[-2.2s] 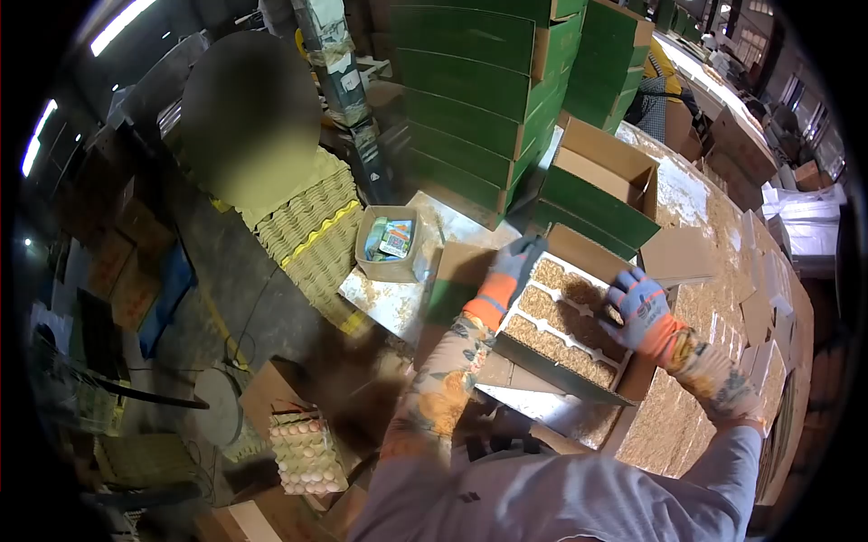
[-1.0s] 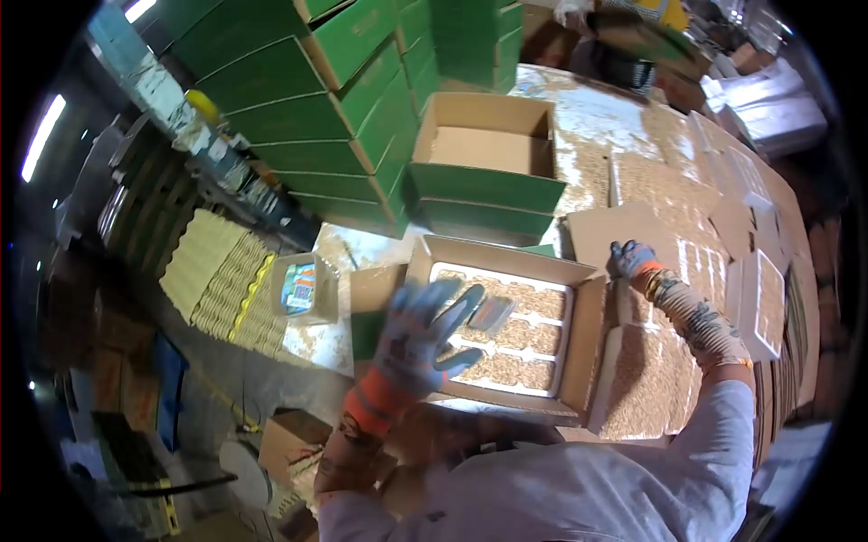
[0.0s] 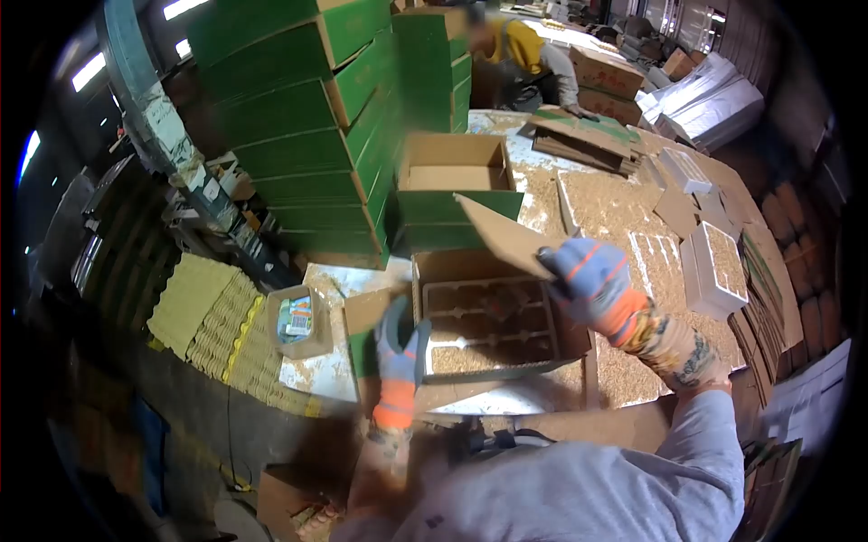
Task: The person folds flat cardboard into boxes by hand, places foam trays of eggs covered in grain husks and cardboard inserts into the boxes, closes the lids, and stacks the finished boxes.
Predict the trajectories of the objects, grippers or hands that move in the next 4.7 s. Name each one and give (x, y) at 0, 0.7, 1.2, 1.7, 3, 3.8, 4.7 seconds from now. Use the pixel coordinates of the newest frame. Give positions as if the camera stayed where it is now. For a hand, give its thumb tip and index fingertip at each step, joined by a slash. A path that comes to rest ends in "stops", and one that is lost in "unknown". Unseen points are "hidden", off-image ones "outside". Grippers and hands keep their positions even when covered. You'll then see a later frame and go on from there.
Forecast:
green cardboard box: (495, 318) (519, 309) (519, 309) (519, 309) (603, 227) (457, 156) (457, 156)
green cardboard box: (366, 339) (366, 339) (366, 339) (366, 339) (366, 339) (447, 332) (470, 338)
brown cardboard insert sheet: (509, 237) (656, 248) (559, 300) (531, 312) (619, 241) hidden hidden
brown cardboard insert sheet: hidden hidden (658, 209) (629, 218) stops
left hand: (426, 325)/(403, 301) (530, 271)/(562, 223) (481, 341)/(498, 321) (452, 335)/(494, 322) (450, 228)/(452, 207) (464, 398)/(456, 345) (415, 301)/(401, 255)
right hand: (547, 283)/(550, 265) (661, 262)/(660, 251) (693, 198)/(703, 202) (543, 321)/(531, 269) (655, 259)/(636, 251) (560, 190)/(562, 182) (522, 365)/(524, 340)

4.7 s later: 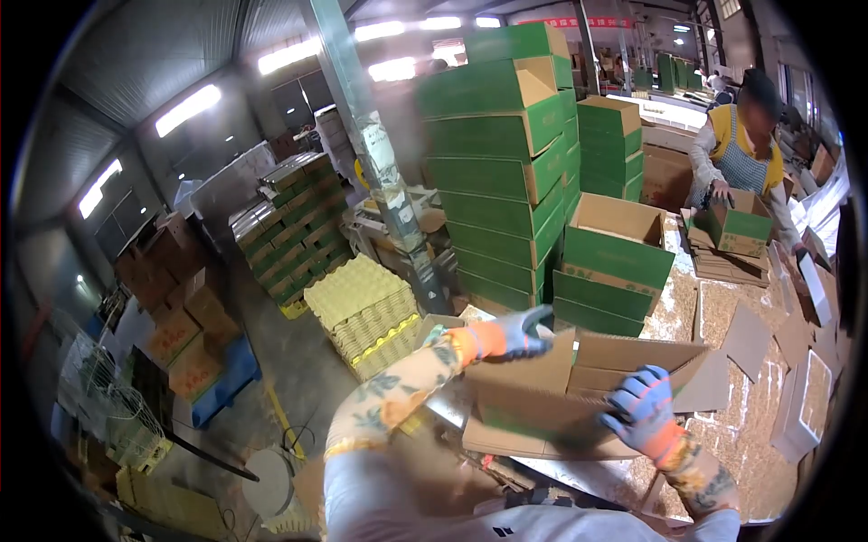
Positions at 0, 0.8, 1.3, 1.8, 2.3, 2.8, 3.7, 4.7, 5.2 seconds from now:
green cardboard box: (576, 393) (571, 391) (592, 367) (599, 389) (590, 389) (576, 397) (592, 390) (592, 390) (589, 383)
foam tray with grain husks: (695, 467) (695, 467) (695, 467) (695, 467) (703, 471) (670, 347) (590, 394) (590, 394) hidden
brown cardboard insert sheet: (701, 382) (701, 382) (701, 382) (701, 382) (701, 382) (701, 382) (701, 382) (702, 373) (608, 377)
left hand: (549, 348)/(550, 314) (556, 386)/(527, 321) (514, 406)/(522, 384) (540, 368)/(543, 347) (530, 371)/(536, 366) (539, 367)/(538, 342) (482, 349)/(475, 337) (555, 336)/(552, 311) (538, 365)/(552, 352)
right hand: (605, 424)/(614, 403) (611, 382)/(616, 352) (642, 401)/(658, 361) (691, 489)/(721, 492) (704, 501)/(708, 506) (717, 401)/(718, 377) (628, 383)/(627, 343) (685, 368)/(683, 342) (594, 412)/(587, 399)

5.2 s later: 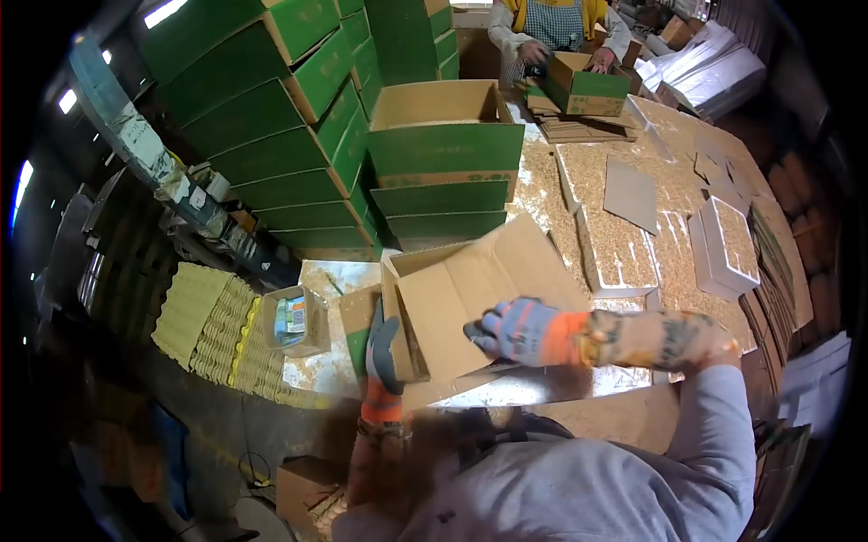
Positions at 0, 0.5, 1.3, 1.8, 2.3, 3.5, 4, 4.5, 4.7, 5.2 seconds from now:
green cardboard box: (468, 312) (474, 315) (541, 283) (576, 77) (430, 102) stops
green cardboard box: (359, 332) (359, 332) (359, 332) (359, 332) (446, 328) (433, 305) (430, 309) (428, 323) (418, 302) (429, 311)
brown cardboard insert sheet: (488, 295) (461, 316) (542, 292) (578, 61) hidden hidden hidden hidden hidden hidden
left hand: (395, 320)/(406, 294) (386, 316)/(399, 293) (510, 280)/(481, 242) (376, 178)/(359, 167) (446, 370)/(435, 324) (368, 300)/(367, 285) (400, 331)/(328, 280) (377, 353)/(377, 329) (396, 369)/(385, 344) (377, 300)/(374, 290)
right hand: (490, 349)/(475, 334) (518, 346)/(491, 298) (602, 295)/(585, 281) (625, 117)/(631, 108) (546, 133)/(560, 122) (500, 401)/(455, 367) (467, 307)/(478, 269) (496, 295)/(498, 256) (509, 336)/(519, 275) (591, 273)/(606, 261)

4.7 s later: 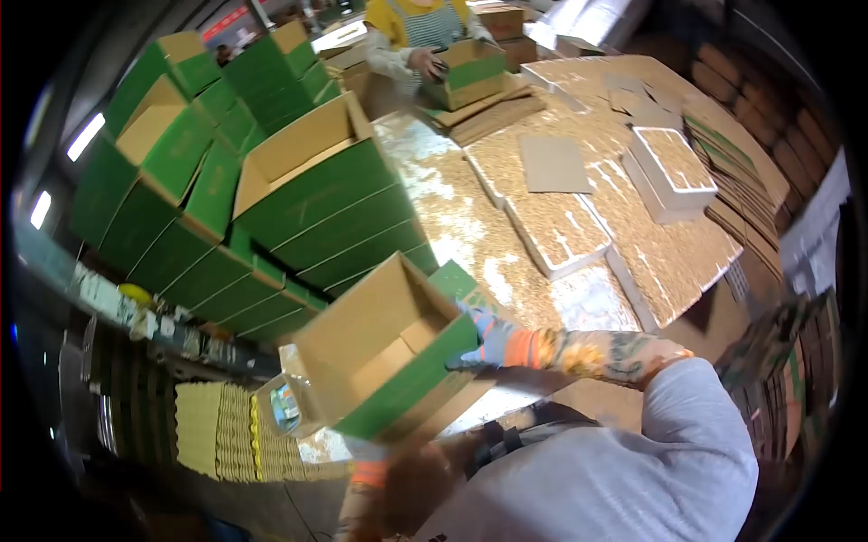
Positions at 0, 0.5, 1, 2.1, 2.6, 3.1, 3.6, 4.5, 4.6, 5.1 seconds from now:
green cardboard box: (384, 352) (407, 342) (404, 348) (412, 346) stops
foam tray with grain husks: (556, 233) (559, 223) (532, 279) (425, 357) stops
brown cardboard insert sheet: (555, 164) (555, 164) (555, 164) (555, 164) (555, 164) (545, 161) (543, 172) (512, 205) (504, 203) (461, 195)
small colorful card: hidden hidden hidden hidden hidden hidden (292, 403) (288, 405) (292, 407) (268, 394)
left hand: (384, 420)/(365, 403) (340, 368)/(336, 360) (345, 376)/(348, 368) (341, 340)/(336, 328) (284, 397)/(282, 394) (297, 413)/(293, 409) (283, 412)/(278, 412) (310, 398)/(311, 393) (315, 406)/(306, 398) (270, 404)/(264, 394)
right hand: (458, 363)/(449, 302) (534, 261)/(545, 243) (554, 261)/(557, 237) (413, 329)/(403, 305) (459, 347)/(463, 338) (563, 183)/(559, 170) (576, 185)/(574, 179) (602, 239)/(589, 219) (597, 237)/(583, 214) (552, 250)/(544, 225)

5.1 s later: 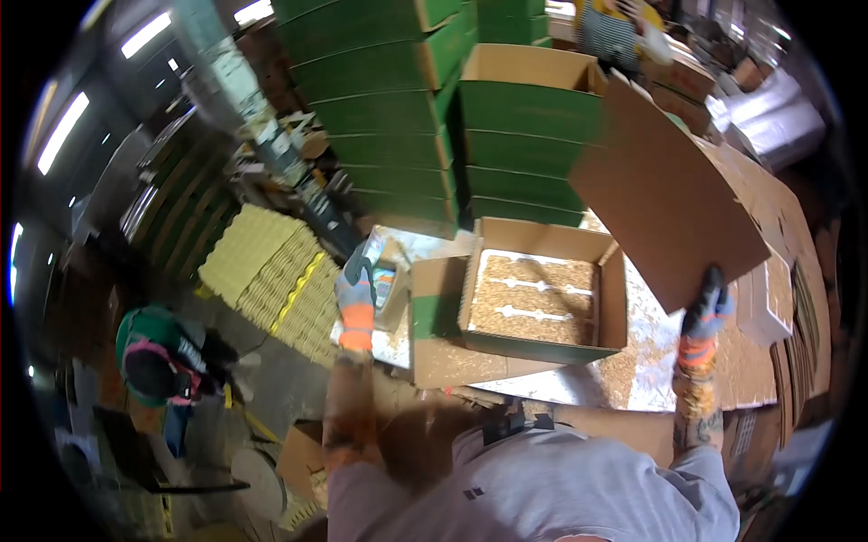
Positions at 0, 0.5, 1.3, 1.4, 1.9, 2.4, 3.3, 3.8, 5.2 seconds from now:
green cardboard box: (542, 291) (542, 291) (573, 300) (613, 278) (689, 79) (536, 56) stops
green cardboard box: (441, 322) (441, 322) (441, 322) (441, 322) (441, 322) (441, 322) (578, 316) (600, 287) (572, 290)
brown cardboard insert sheet: (665, 194) (561, 300) (588, 298) (628, 288) (677, 44) hidden hidden hidden hidden
left hand: (369, 262)/(367, 250) (564, 321)/(576, 272) (541, 299)/(526, 263) (575, 279)/(558, 247) (469, 120)/(448, 109) (473, 242)/(452, 216) (526, 302)/(534, 285) (520, 246)/(515, 188) (511, 275)/(513, 260)
right hand: (703, 276)/(706, 255) (589, 304)/(582, 302) (615, 317)/(611, 295) (660, 309)/(643, 295) (714, 158)/(697, 151) (644, 142)/(644, 131) (622, 297)/(621, 260) (683, 345)/(691, 322) (640, 336)/(649, 296)

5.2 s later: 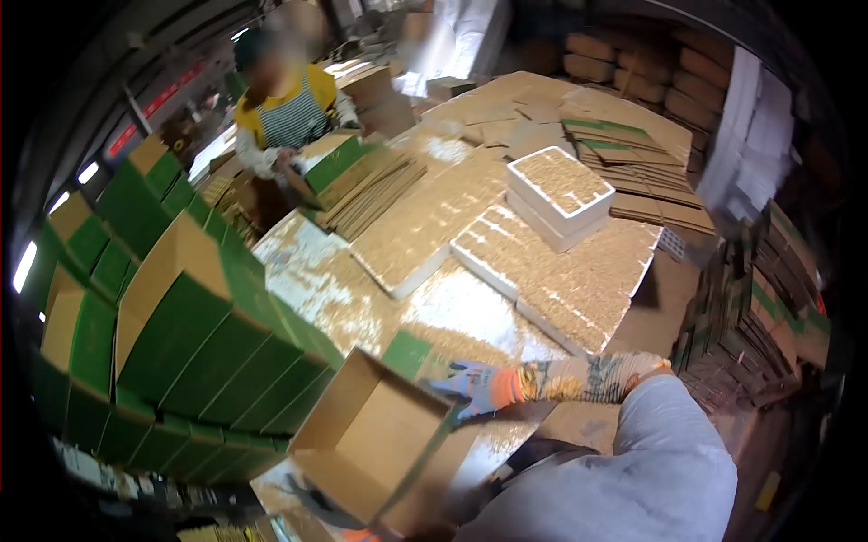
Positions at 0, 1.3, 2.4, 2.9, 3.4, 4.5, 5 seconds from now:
green cardboard box: (373, 440) (397, 453) (390, 414) (390, 414) (406, 430) (400, 398) (407, 390)
foam tray with grain husks: (559, 186) (303, 434) (394, 421) (394, 421) (394, 421) hidden hidden
brown cardboard insert sheet: hidden hidden hidden hidden (499, 137) (391, 422) hidden
left hand: (321, 484)/(316, 464) (322, 443)/(309, 431) (303, 498)/(310, 496) (325, 438)/(290, 429) (337, 447)/(326, 445) (344, 473)/(340, 458) (380, 443)/(356, 437)
right hand: (455, 421)/(431, 381) (406, 481)/(339, 420) (390, 436)/(368, 413) (511, 169)/(521, 151) (510, 162)/(513, 155) (404, 331)/(386, 307) (428, 385)/(422, 381)

